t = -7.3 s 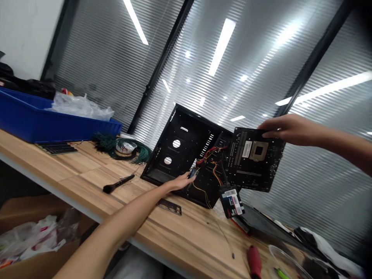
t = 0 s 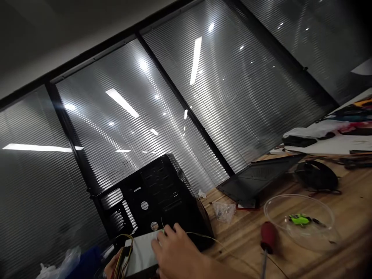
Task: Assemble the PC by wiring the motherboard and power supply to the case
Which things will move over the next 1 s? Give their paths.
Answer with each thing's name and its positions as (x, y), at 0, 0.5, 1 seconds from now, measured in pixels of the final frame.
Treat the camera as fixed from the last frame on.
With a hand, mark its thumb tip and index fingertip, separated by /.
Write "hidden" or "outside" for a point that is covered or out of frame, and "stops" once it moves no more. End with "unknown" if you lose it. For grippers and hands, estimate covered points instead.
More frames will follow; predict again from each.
grey power supply with colored cables: (141, 253) (148, 259) (149, 266)
right hand: outside/(152, 251) (155, 260)/(153, 239) unknown

